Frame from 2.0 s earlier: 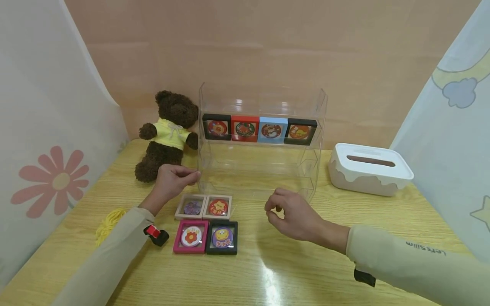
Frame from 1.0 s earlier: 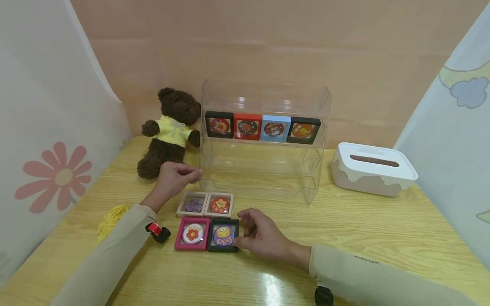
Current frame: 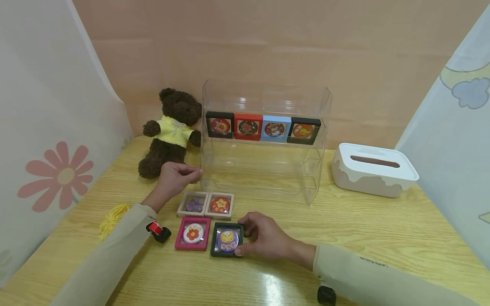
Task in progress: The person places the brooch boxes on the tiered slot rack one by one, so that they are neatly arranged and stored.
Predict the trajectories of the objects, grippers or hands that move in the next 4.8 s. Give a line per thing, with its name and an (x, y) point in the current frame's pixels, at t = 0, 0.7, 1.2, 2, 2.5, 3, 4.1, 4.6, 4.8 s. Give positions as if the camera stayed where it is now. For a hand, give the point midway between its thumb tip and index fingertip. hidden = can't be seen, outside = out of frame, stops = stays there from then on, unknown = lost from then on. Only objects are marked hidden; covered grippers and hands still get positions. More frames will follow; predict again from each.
black brooch box with purple and yellow badge: (227, 240) (238, 240) (251, 229) (259, 202) (258, 179) (252, 155) (225, 150) (221, 152) (220, 153)
right hand: (240, 241) (252, 240) (266, 226) (274, 200) (276, 179) (270, 155) (238, 148) (233, 149) (230, 150)

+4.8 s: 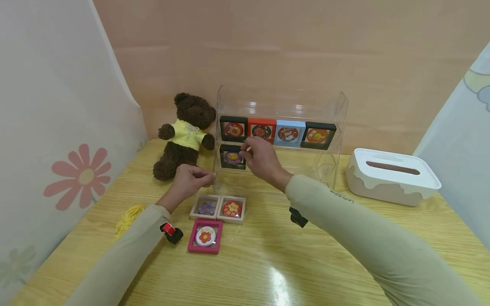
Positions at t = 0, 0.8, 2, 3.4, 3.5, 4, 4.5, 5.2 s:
right hand: (243, 153) (242, 150) (242, 208) (244, 209) (245, 208) (246, 210) (244, 212) (247, 214)

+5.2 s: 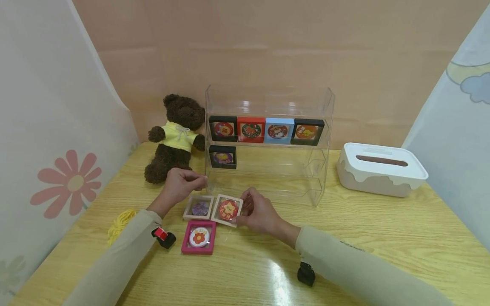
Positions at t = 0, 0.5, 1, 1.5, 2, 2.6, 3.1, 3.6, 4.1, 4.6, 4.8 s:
pale pink brooch box with red star badge: (227, 210) (234, 211) (240, 209) (249, 196) (254, 178) (256, 161) (255, 153) (255, 152) (251, 156) stops
right hand: (239, 213) (249, 206) (256, 207) (265, 193) (271, 174) (273, 157) (272, 149) (272, 147) (265, 151) stops

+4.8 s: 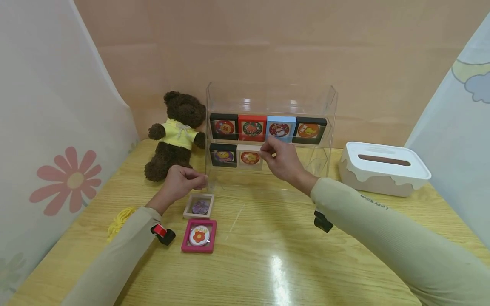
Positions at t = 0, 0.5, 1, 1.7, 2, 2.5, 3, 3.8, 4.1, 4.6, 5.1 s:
magenta brooch box with flower badge: (199, 235) (199, 235) (199, 235) (199, 235) (199, 235) (199, 235) (199, 236) (202, 239) (206, 241) (220, 240) (235, 236)
right hand: (263, 153) (264, 152) (264, 159) (232, 225) (221, 233) (215, 231) (211, 234) (214, 239) (217, 241) (231, 241) (251, 233)

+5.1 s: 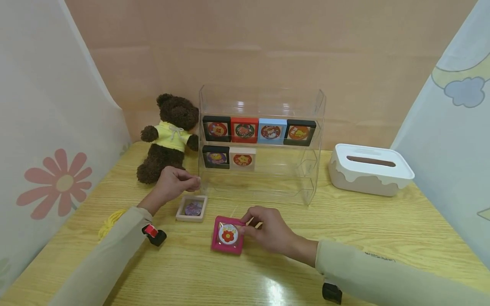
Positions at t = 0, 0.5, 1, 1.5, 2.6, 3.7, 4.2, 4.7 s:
magenta brooch box with flower badge: (228, 235) (244, 223) (262, 201) (269, 178) (272, 154) (269, 160) stops
right hand: (244, 232) (260, 222) (279, 198) (288, 173) (290, 150) (285, 155) (284, 156) (284, 164)

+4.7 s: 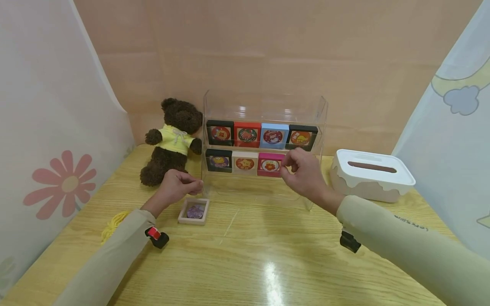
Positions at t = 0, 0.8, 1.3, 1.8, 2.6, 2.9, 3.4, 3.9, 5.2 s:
pale pink brooch box with purple badge: (194, 211) (194, 211) (194, 211) (194, 211) (194, 211) (199, 215) (204, 225) (219, 235) (265, 216)
right hand: (286, 168) (240, 228) (219, 229) (210, 216) (206, 209) (209, 212) (213, 226) (230, 234) (282, 215)

